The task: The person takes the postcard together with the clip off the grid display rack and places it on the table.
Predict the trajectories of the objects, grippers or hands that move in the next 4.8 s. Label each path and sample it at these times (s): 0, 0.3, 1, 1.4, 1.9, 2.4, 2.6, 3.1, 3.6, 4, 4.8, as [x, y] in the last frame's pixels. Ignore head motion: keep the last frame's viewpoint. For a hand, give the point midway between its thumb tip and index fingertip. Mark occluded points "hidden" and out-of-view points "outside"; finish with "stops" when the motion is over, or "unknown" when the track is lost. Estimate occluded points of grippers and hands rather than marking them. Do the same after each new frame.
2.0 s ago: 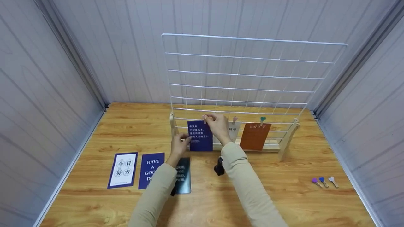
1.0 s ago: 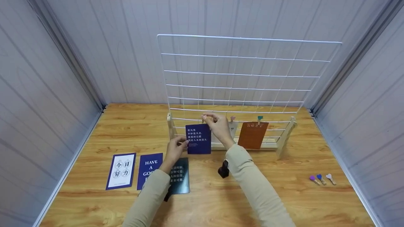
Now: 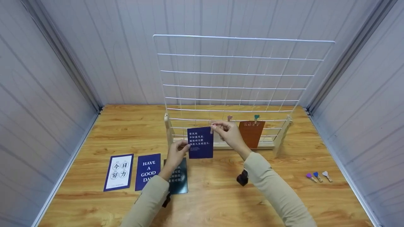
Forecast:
blue postcard with white Chinese text: [201, 143] [201, 145] [204, 150] [205, 155] [203, 163] [202, 168] [202, 170] [203, 174] stops
pink heart clip: [212, 129] [224, 133] [245, 144] [257, 149] [274, 155] [283, 160] [287, 162] [297, 168] [301, 174] stops
left hand: [188, 143] [188, 146] [191, 151] [192, 156] [190, 162] [190, 168] [190, 169] [190, 172] [189, 173] [189, 173] [188, 167]
right hand: [210, 125] [222, 130] [243, 141] [255, 145] [272, 152] [281, 157] [284, 158] [294, 165] [299, 173] [300, 175] [302, 170]

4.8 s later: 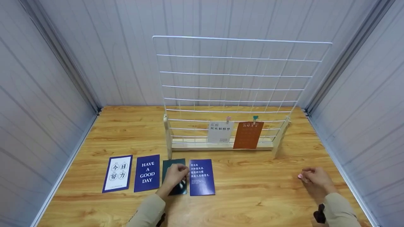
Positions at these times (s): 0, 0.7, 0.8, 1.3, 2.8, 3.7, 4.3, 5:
left hand: [187, 168] [194, 156] [196, 154] [199, 151] [205, 137] [209, 128] stops
right hand: [301, 171] [288, 158] [285, 156] [272, 151] [243, 136] [233, 123] [227, 116] [226, 115]

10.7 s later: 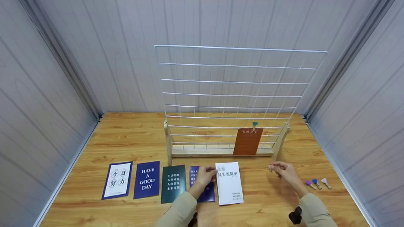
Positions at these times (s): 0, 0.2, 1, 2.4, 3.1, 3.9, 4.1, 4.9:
pale peach heart clip: [271, 168] [276, 169] [290, 180] [293, 184] [293, 184] hidden hidden hidden
left hand: [215, 169] [215, 169] [214, 170] [216, 157] [222, 150] [228, 144] [230, 142] [234, 136]
right hand: [268, 164] [274, 166] [288, 176] [290, 161] [275, 145] [262, 134] [260, 130] [254, 122]

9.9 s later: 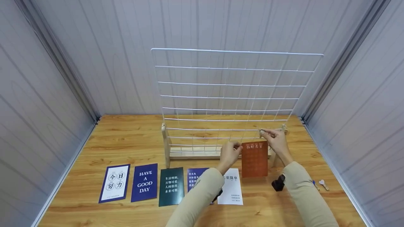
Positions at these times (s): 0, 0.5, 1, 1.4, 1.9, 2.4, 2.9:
orange postcard: [254, 159] [256, 167] [256, 176] [255, 181] [256, 184] stops
teal heart clip: [261, 132] [267, 140] [270, 153] [274, 164] [276, 173] [276, 176] [277, 181]
left hand: [240, 146] [240, 153] [241, 160] [240, 165] [240, 168] stops
right hand: [259, 130] [264, 137] [267, 151] [271, 162] [273, 170] [274, 173] [275, 178]

